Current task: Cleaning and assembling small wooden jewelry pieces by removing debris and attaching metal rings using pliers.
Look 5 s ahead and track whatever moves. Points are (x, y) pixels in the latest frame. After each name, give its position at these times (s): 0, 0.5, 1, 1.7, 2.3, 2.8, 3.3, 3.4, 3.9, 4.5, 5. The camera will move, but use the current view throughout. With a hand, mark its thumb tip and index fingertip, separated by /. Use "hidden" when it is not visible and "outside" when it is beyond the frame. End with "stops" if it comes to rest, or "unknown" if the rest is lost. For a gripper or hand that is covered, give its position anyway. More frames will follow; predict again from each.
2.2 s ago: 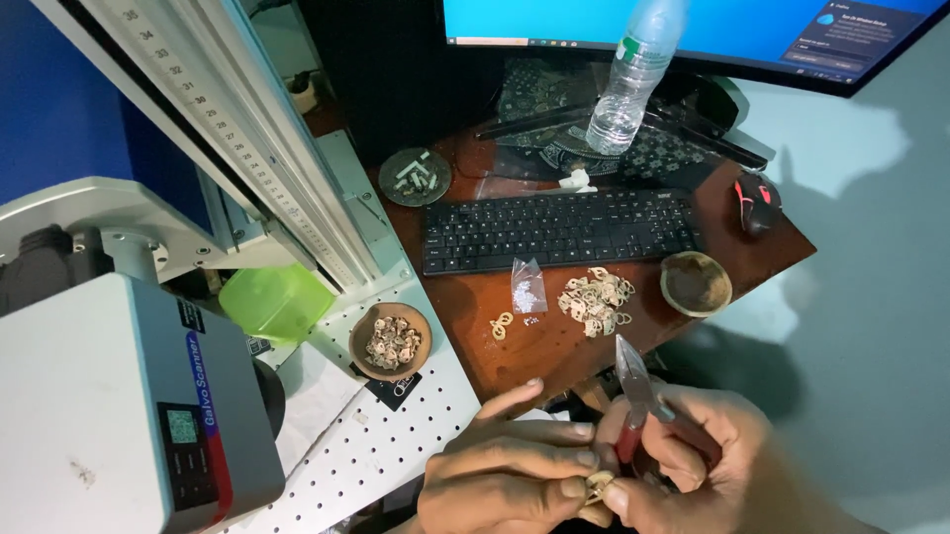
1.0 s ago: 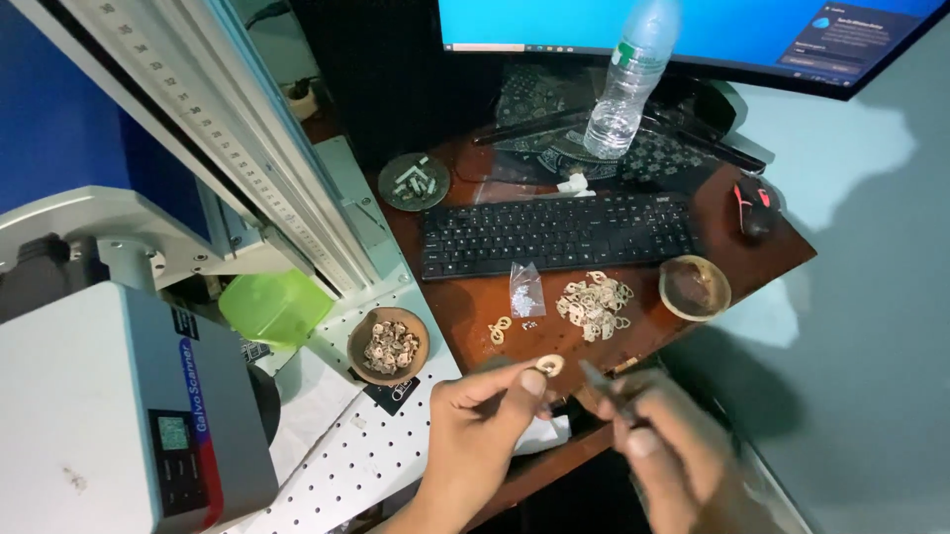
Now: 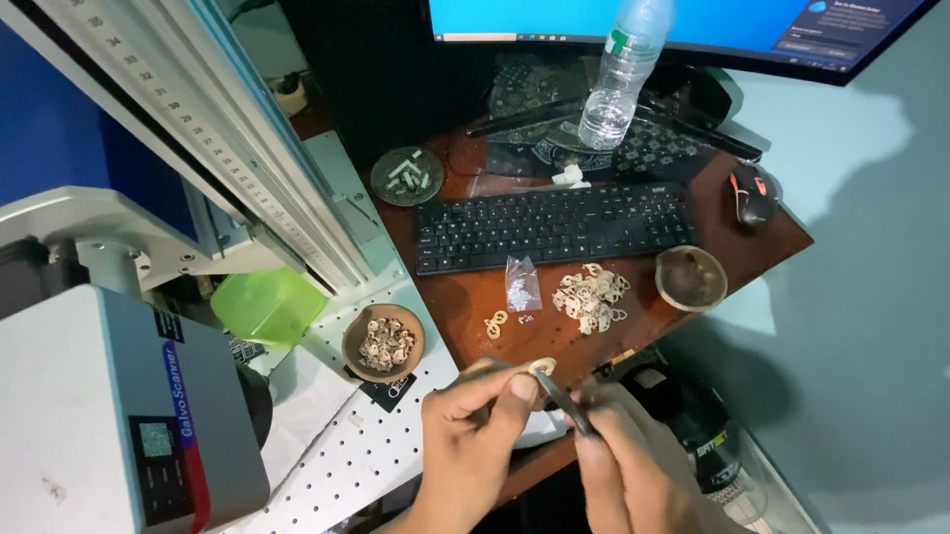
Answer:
red-handled pliers: (570, 408) (627, 361) (586, 358) (593, 310) (544, 323) (538, 322) (531, 321) (531, 319) (544, 327) (563, 323) (589, 334)
wooden teardrop jewelry piece: (491, 329) (491, 329) (491, 329) (498, 323) (504, 318) (508, 347) (510, 339) (510, 337) (505, 345) (512, 325) (523, 327)
left hand: (531, 382)/(558, 379) (578, 395)/(594, 406) (537, 384)/(528, 355) (498, 329)/(494, 322) (498, 330)/(498, 323) (499, 358)/(505, 355) (501, 350)/(504, 348) (500, 346)/(503, 343) (496, 352)/(499, 345) (511, 338)/(508, 320) (519, 343)/(518, 327)
right hand: (592, 436)/(564, 417) (576, 397)/(590, 376) (561, 373)/(572, 375) (591, 325)/(595, 315) (540, 330)/(547, 318) (537, 326)/(543, 327) (534, 333)/(541, 314) (535, 333)/(544, 313) (541, 331)/(551, 333) (545, 335)/(546, 326) (548, 341)/(555, 339)

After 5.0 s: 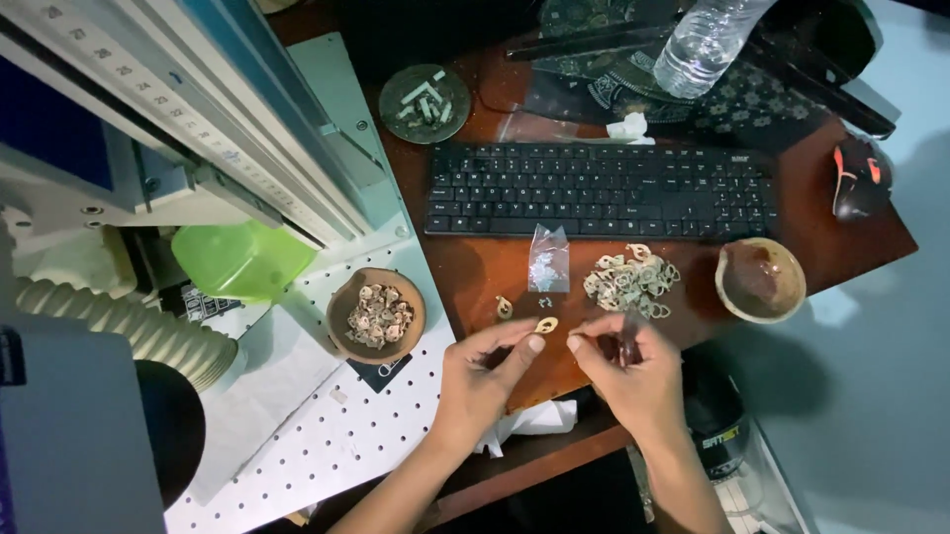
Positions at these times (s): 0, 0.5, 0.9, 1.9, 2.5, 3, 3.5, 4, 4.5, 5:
red-handled pliers: (626, 341) (640, 399) hidden hidden (683, 471) (632, 446) (642, 440) (659, 504) (626, 530) (625, 533)
wooden teardrop jewelry piece: (546, 325) (563, 354) (604, 436) (619, 477) (604, 462) (578, 491) (548, 513) (535, 520) outside outside
small metal ring: (572, 332) (564, 361) (579, 390) (620, 471) hidden hidden (549, 513) (537, 521) hidden hidden
left hand: (538, 344)/(540, 322) (555, 379)/(560, 352) (598, 456)/(608, 433) (611, 490)/(619, 475) (600, 471)/(598, 459) (573, 519)/(577, 502) (530, 511)/(539, 493) outside/(514, 520) outside outside
right hand: (573, 342)/(582, 340) (570, 376)/(582, 363) (609, 461)/(651, 440) (619, 483)/(664, 464) (603, 463)/(617, 412) (582, 491)/(565, 433) (640, 446)/(600, 437) (648, 525)/(629, 516) (654, 510)/(677, 456) outside/(672, 467)

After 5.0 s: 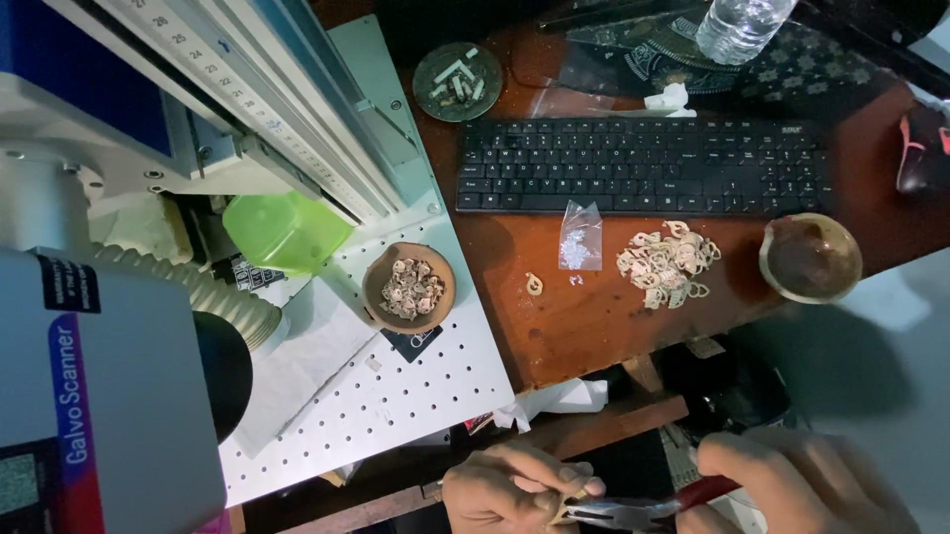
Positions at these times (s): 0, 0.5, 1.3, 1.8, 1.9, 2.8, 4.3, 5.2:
red-handled pliers: (650, 509) (647, 511) (659, 526) (677, 510) (675, 507) (654, 517) (658, 513) (610, 448)
wooden teardrop jewelry piece: (564, 509) (564, 497) (566, 487) (567, 479) (567, 479) (576, 513) (578, 515) (561, 413)
left hand: (561, 516)/(536, 512) (559, 513)/(541, 504) outside/(578, 524) (558, 489)/(566, 459) (552, 486)/(564, 454) (574, 529)/(578, 497) (559, 533)/(558, 502) (550, 421)/(545, 391)
right hand: (696, 514)/(703, 446) (682, 510)/(690, 470) (707, 522)/(708, 472) outside/(736, 528) (673, 522)/(731, 523) (694, 506)/(687, 473) (656, 521)/(708, 520) (624, 473)/(591, 459)

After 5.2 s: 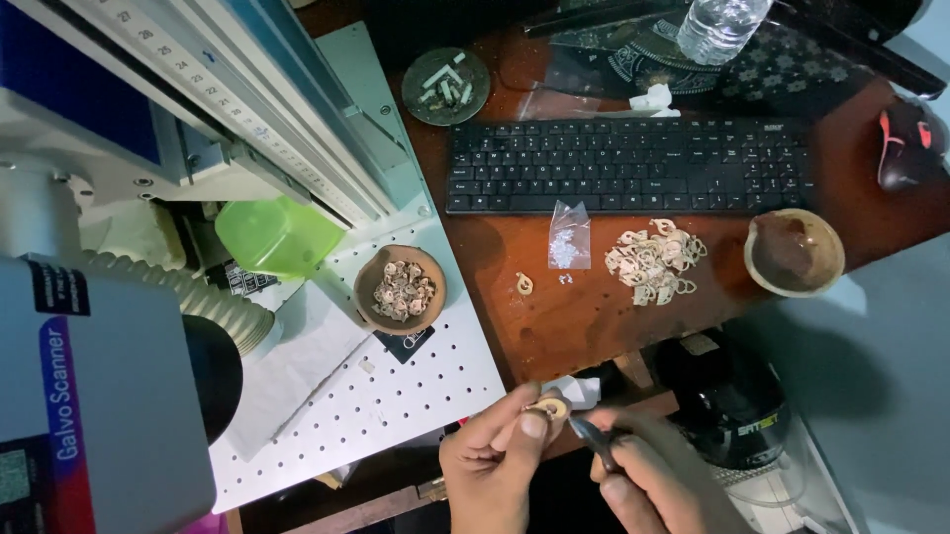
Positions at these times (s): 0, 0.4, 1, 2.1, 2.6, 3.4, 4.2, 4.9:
red-handled pliers: (598, 442) (578, 434) (563, 433) (687, 302) (617, 322) (618, 330) (611, 324) (614, 323)
right hand: (611, 466)/(581, 453) (599, 470)/(574, 461) (589, 460)/(566, 438) (647, 308)/(656, 326) (591, 318)/(603, 341) (590, 323)/(614, 353) (587, 326)/(595, 343) (587, 326)/(593, 334)

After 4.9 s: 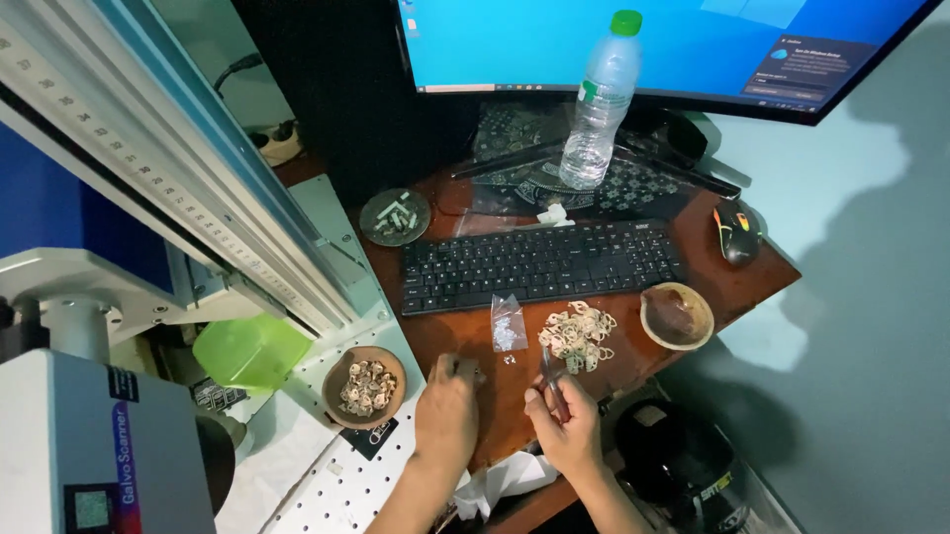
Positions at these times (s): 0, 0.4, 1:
red-handled pliers: (552, 389) (549, 391) (560, 367)
wooden teardrop jewelry piece: (478, 375) (491, 379) (519, 385)
left hand: (462, 387)/(474, 372) (483, 378)/(488, 371) (508, 403)/(513, 380)

